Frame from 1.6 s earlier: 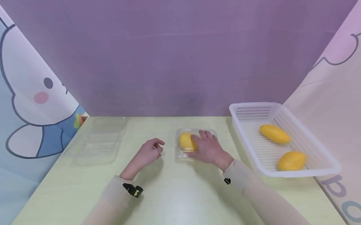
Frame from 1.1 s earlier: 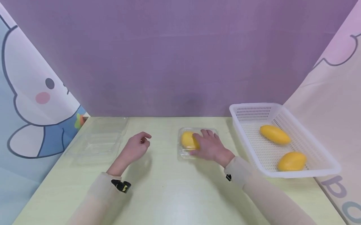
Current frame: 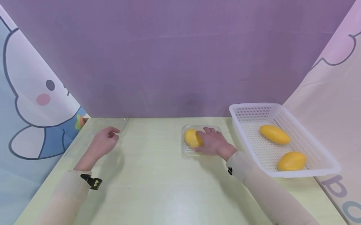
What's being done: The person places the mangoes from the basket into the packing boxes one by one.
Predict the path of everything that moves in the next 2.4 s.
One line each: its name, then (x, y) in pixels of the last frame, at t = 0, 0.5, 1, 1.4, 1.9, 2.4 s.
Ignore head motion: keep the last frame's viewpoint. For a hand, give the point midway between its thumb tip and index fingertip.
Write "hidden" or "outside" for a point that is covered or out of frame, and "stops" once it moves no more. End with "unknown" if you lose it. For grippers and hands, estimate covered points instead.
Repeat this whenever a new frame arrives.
closed clear plastic box with mango: (201, 140) (203, 139) (204, 137) (205, 137) (206, 136) (207, 135)
left hand: (117, 133) (105, 132) (94, 133) (88, 134) (81, 135) (75, 139)
right hand: (194, 141) (196, 141) (198, 138) stops

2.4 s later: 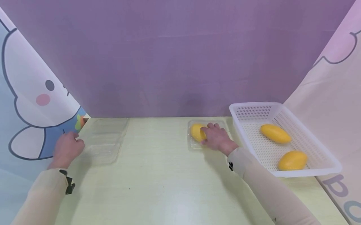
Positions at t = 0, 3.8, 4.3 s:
open clear plastic clamshell box: (102, 141) (114, 142) hidden
left hand: (75, 139) (85, 151) unknown
right hand: (200, 137) (220, 125) unknown

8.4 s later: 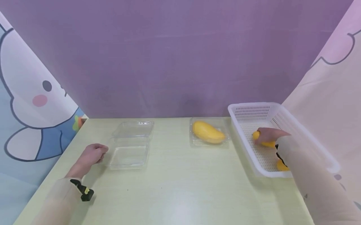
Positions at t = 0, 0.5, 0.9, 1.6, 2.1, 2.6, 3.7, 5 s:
open clear plastic clamshell box: (131, 144) (133, 144) (135, 144) (138, 144) (141, 144) (144, 145) (152, 145) (158, 145)
slender yellow mango: hidden (264, 139) (262, 138) (259, 136) (258, 134) (256, 130) (249, 124) (238, 125)
left hand: (106, 149) (107, 149) (109, 149) (112, 149) (115, 149) (119, 149) (128, 149) (135, 149)

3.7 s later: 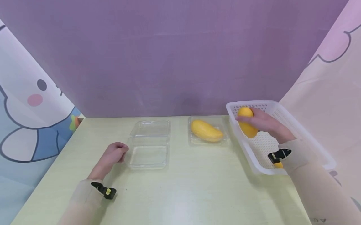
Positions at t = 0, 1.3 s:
slender yellow mango: (248, 122) (237, 123)
right hand: (238, 118) (228, 118)

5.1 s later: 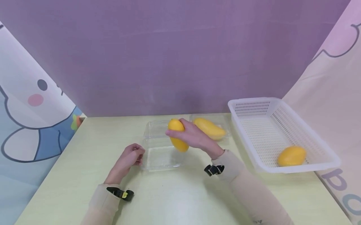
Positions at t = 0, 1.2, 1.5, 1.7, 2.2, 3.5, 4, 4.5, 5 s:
slender yellow mango: (178, 135) (166, 150) (166, 152) (165, 153) (162, 155) (157, 154) stops
right hand: (169, 131) (156, 146) (156, 150) (156, 151) (156, 152) (154, 153) (158, 152) (164, 147) (171, 144)

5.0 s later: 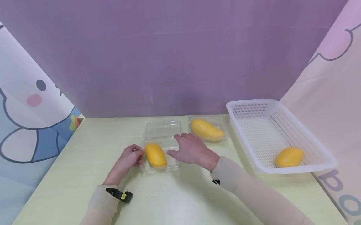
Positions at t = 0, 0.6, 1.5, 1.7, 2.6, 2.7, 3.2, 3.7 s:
right hand: (170, 145) (179, 141) (202, 136) (206, 136) (225, 132) (228, 131) (243, 131) (257, 132)

